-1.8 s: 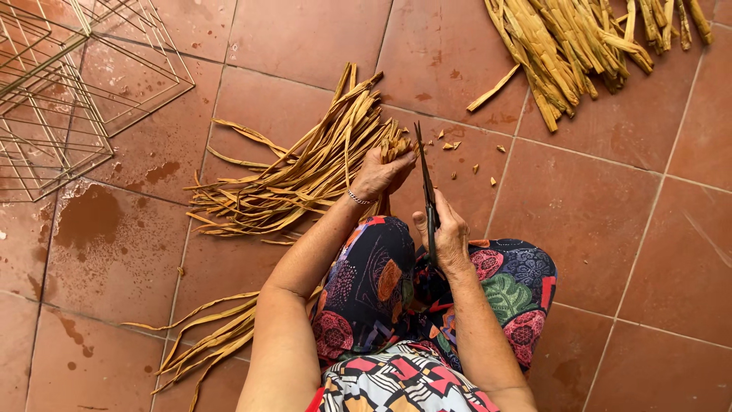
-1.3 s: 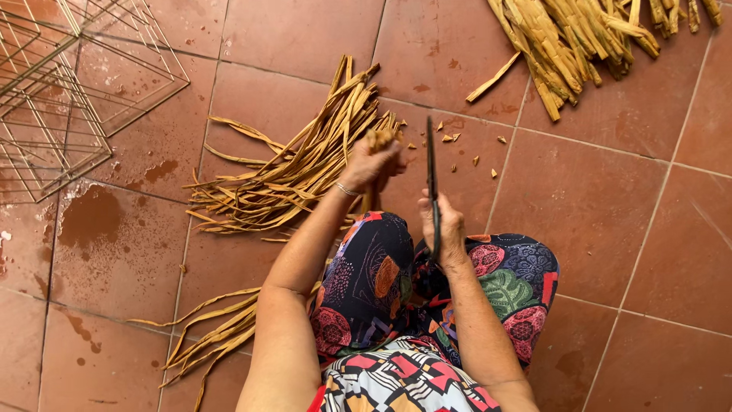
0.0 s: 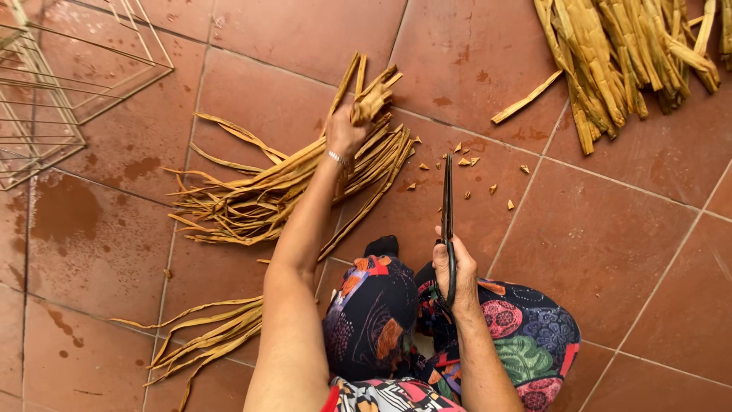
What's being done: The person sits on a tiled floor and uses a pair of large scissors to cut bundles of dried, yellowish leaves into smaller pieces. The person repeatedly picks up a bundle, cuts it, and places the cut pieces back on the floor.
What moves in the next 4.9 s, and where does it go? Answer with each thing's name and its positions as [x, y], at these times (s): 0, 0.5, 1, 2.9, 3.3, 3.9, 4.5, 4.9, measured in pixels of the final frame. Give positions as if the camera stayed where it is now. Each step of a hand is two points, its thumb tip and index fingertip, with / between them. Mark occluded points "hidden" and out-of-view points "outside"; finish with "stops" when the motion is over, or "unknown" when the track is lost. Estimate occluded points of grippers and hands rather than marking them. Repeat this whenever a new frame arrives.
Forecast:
large black scissors: [447, 231] [457, 266] [489, 318] [535, 202] [545, 201] [561, 214] [491, 195] [474, 192]
bundle of dried yellow leaves: [337, 140] [397, 249] [443, 326] hidden [84, 349] [223, 278] [201, 306] [201, 306]
left hand: [372, 121]/[365, 114] [419, 241]/[421, 227] [469, 243]/[470, 228] unknown
right hand: [437, 243]/[440, 227] [444, 290]/[461, 244] [467, 352]/[488, 286] [547, 215]/[519, 196] [558, 213]/[532, 192] [573, 212]/[559, 185] [488, 217]/[484, 186] [462, 214]/[468, 182]

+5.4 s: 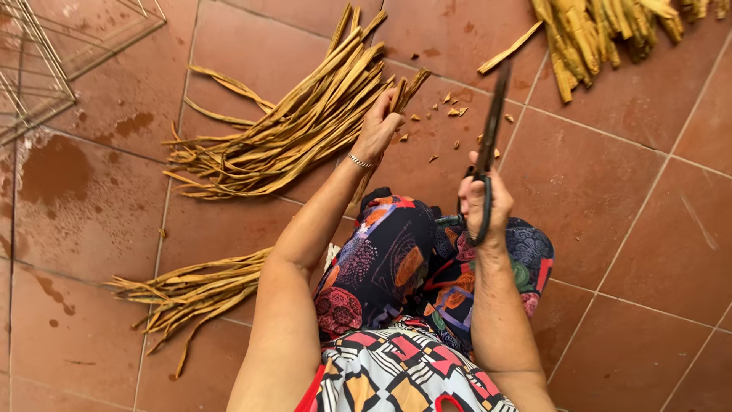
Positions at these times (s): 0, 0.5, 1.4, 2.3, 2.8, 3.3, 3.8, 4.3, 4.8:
large black scissors: [484, 164] [475, 198] [522, 212] [577, 196] [476, 187] [475, 210] [503, 196] [485, 195] [471, 186]
bundle of dried yellow leaves: [383, 132] [437, 145] [472, 154] [480, 188] [440, 145] [439, 152] [400, 131] [200, 173] [314, 102]
left hand: [400, 116]/[403, 97] [453, 145]/[458, 142] [477, 167]/[497, 126] [480, 197]/[482, 187] [460, 144]/[466, 138] [459, 149]/[458, 145] [400, 108]/[405, 107] [266, 95]/[262, 94] [345, 83]/[340, 79]
right hand: [473, 185]/[473, 157] [472, 215]/[472, 174] [500, 222]/[508, 194] [520, 204]/[549, 182] [469, 203]/[480, 166] [465, 233]/[469, 181] [497, 214]/[482, 183] [484, 211]/[467, 188] [465, 200]/[458, 182]

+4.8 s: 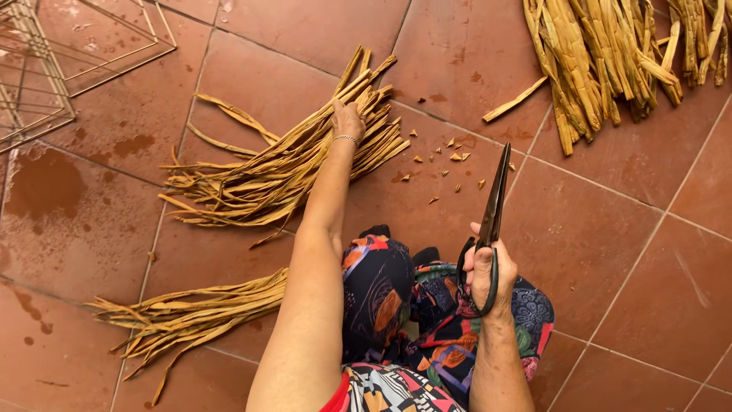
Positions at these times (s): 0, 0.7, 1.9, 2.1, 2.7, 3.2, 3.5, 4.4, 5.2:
large black scissors: [487, 235] [482, 239] [493, 253] [496, 249] [493, 219] [464, 223] [458, 248] [485, 265] [473, 226]
bundle of dried yellow leaves: [329, 132] [417, 135] [368, 176] [278, 142] [322, 140] [382, 139] [417, 188] [339, 222] [305, 132]
left hand: [361, 114]/[356, 111] [431, 148]/[433, 139] [391, 156]/[391, 161] [290, 109]/[280, 105] [349, 125]/[352, 119] [402, 142]/[400, 135] [447, 195]/[450, 187] [372, 215]/[374, 190] [338, 114]/[340, 105]
right hand: [482, 251]/[474, 228] [478, 265]/[472, 220] [492, 271]/[469, 244] [502, 265]/[474, 241] [499, 234]/[474, 215] [463, 238]/[453, 210] [454, 278]/[457, 226] [481, 279]/[466, 254] [480, 247]/[462, 221]

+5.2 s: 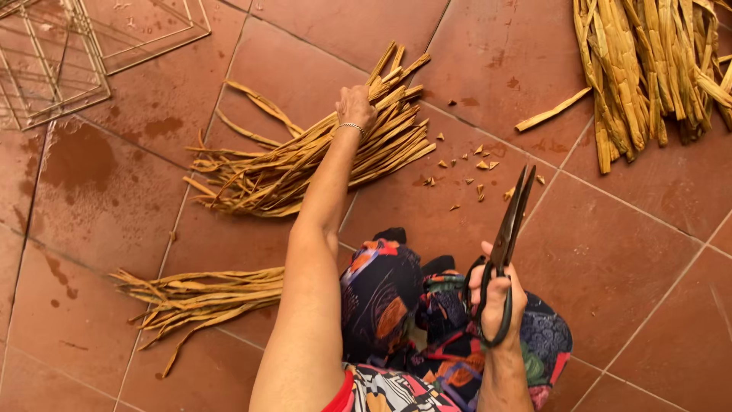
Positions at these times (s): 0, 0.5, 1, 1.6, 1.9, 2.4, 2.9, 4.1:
large black scissors: [499, 257] [501, 256] [475, 263] [493, 303] [489, 303] [494, 294] [533, 279] [497, 262]
bundle of dried yellow leaves: [332, 128] [345, 127] [413, 171] [459, 225] [454, 222] [452, 211] [223, 228] [344, 152]
left hand: [367, 112]/[370, 103] [380, 107]/[383, 94] [438, 177]/[435, 160] [490, 236]/[488, 222] [489, 230]/[486, 221] [482, 218]/[482, 203] [266, 213]/[212, 198] [393, 149]/[391, 131]
right hand: [504, 284]/[486, 249] [501, 278]/[489, 246] [471, 291]/[473, 242] [484, 327]/[493, 276] [482, 333]/[496, 274] [484, 316]/[482, 275] [536, 297]/[511, 263] [495, 284]/[488, 256]

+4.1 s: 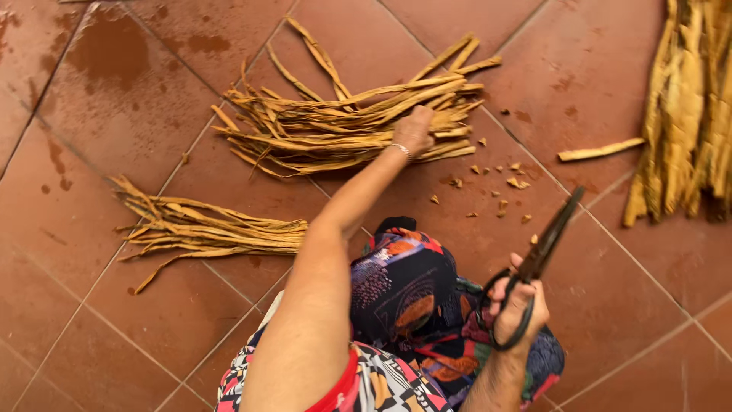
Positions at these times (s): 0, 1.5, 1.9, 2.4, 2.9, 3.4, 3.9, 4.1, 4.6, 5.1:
large black scissors: [528, 269] [504, 313] [528, 305] [529, 302] [533, 291] [502, 276] [485, 298] [485, 303] [497, 309] [535, 304]
bundle of dried yellow leaves: [377, 124] [482, 229] [444, 222] [286, 163] [376, 148] [460, 173] [461, 215] [466, 222] [469, 227] [305, 182]
left hand: [427, 135]/[432, 117] [504, 255]/[499, 249] [462, 225]/[464, 234] [371, 135]/[375, 135] [423, 144]/[427, 144] [477, 186]/[481, 179] [484, 226]/[483, 224] [488, 239]/[486, 234] [486, 240]/[491, 232] [381, 159]/[374, 153]
right hand: [528, 289]/[515, 261] [492, 338]/[504, 290] [522, 326]/[501, 287] [531, 321]/[507, 288] [534, 311]/[512, 281] [496, 290]/[497, 263] [477, 311]/[490, 278] [474, 322]/[489, 287] [489, 327]/[480, 295] [542, 327]/[511, 289]

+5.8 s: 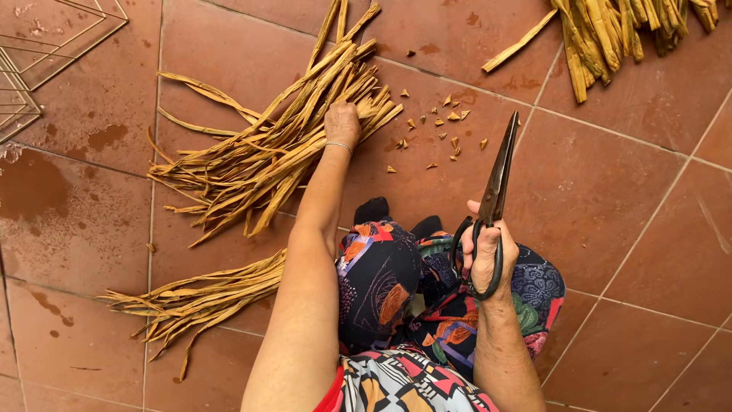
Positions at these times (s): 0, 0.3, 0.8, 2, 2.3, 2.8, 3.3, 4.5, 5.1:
large black scissors: [489, 212] [477, 213] [446, 256] [458, 265] [474, 249] [460, 250] [469, 250] [437, 281] [445, 274]
bundle of dried yellow leaves: [311, 149] [343, 151] [390, 193] [417, 214] [291, 231] [177, 216] [290, 141] [391, 237] [388, 199]
left hand: [352, 118]/[351, 113] [374, 125]/[370, 113] [423, 197]/[418, 199] [447, 205]/[451, 192] [289, 191]/[275, 170] [271, 140]/[278, 141] [332, 109]/[332, 104] [423, 251]/[422, 245] [407, 208]/[404, 207]
right hand: [493, 232]/[471, 206] [475, 232]/[462, 205] [445, 288]/[444, 227] [447, 289]/[446, 249] [463, 271]/[450, 238] [463, 271]/[444, 243] [474, 269]/[454, 242] [427, 309]/[440, 256] [438, 300]/[428, 261]

